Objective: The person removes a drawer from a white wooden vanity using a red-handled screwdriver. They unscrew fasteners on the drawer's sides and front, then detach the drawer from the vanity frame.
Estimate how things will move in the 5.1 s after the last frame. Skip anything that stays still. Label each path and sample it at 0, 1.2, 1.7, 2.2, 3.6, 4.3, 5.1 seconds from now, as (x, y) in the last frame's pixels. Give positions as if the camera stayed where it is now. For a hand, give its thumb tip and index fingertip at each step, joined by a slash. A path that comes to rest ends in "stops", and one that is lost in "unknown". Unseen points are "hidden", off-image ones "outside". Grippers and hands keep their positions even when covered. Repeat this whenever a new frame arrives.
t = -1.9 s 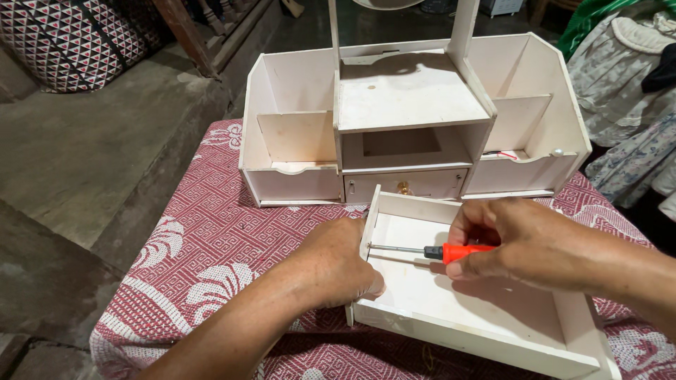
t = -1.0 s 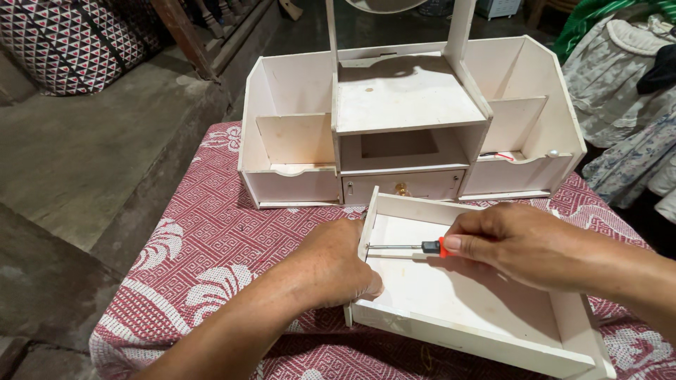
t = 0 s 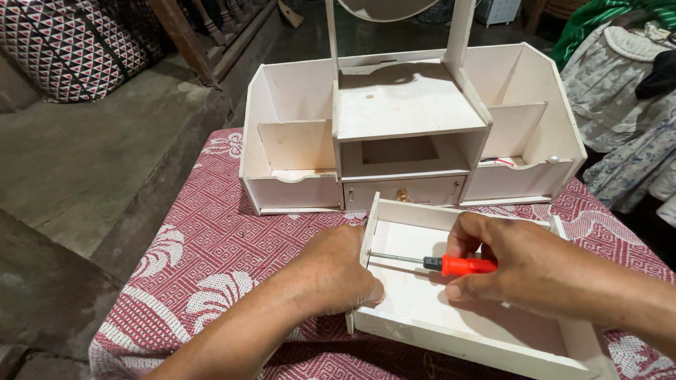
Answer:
right hand: (436, 296)/(454, 266) (440, 260)/(449, 276) (444, 274)/(457, 278) (446, 282)/(463, 260) (451, 289)/(467, 267) (442, 277)/(456, 255) (446, 272)/(463, 274)

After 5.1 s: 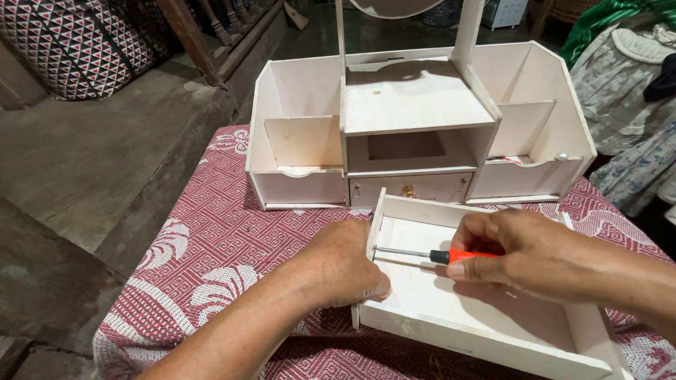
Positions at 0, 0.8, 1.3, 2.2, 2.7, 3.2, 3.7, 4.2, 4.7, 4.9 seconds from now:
red-handled screwdriver: (452, 256) (447, 257) (466, 219) (382, 208) stops
left hand: (381, 296)/(372, 264) (384, 295)/(374, 264) (386, 258)/(355, 228) (352, 240)/(354, 245) (354, 239)/(356, 248) (358, 229)/(355, 247) (356, 242)/(359, 251) (357, 230)/(357, 245) (356, 243)/(356, 253) (358, 235)/(354, 251)
right hand: (452, 270)/(470, 272) (447, 270)/(463, 274) (452, 259)/(478, 259) (352, 235)/(373, 238) (353, 233)/(366, 232) stops

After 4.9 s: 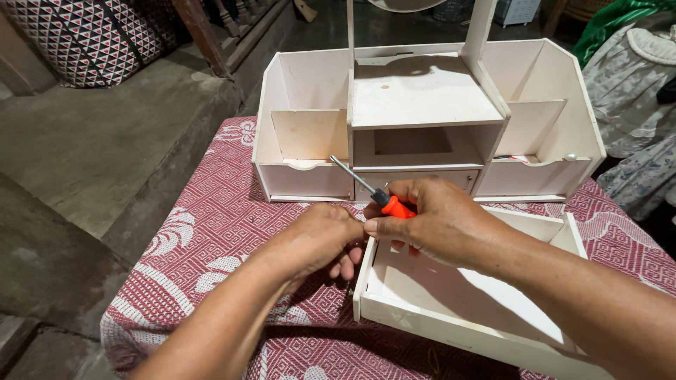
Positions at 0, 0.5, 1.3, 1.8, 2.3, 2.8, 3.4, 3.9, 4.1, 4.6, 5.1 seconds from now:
red-handled screwdriver: (388, 203) (388, 203) (390, 203) (388, 203) (389, 203) (391, 204) (471, 259) (457, 262) stops
left hand: (364, 229)/(360, 245) (362, 234)/(360, 248) (366, 226)/(364, 247) (362, 231)/(360, 251) (364, 231)/(363, 248) (368, 228)/(367, 248) (391, 253)/(370, 240) (390, 266)/(377, 256) stops
right hand: (360, 228)/(376, 228) (361, 228)/(377, 229) (363, 228)/(377, 228) (362, 228)/(376, 226) (362, 228)/(378, 228) (363, 227)/(375, 224) (468, 278)/(478, 265) (447, 285)/(459, 272) (451, 285)/(464, 275) (447, 275)/(445, 258) (447, 279)/(452, 261)

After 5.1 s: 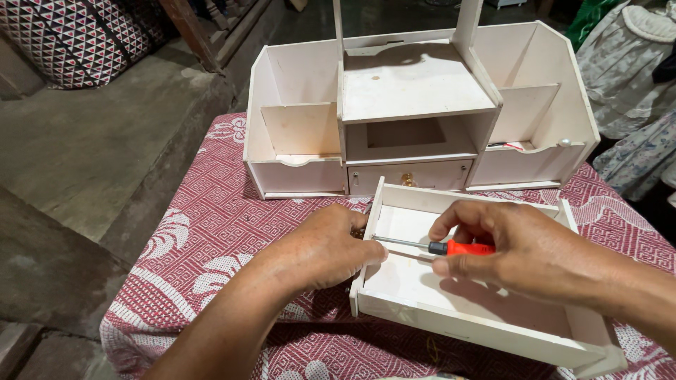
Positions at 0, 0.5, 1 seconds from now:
left hand: (384, 255)/(373, 248) (380, 268)/(375, 257) (373, 277)/(370, 256)

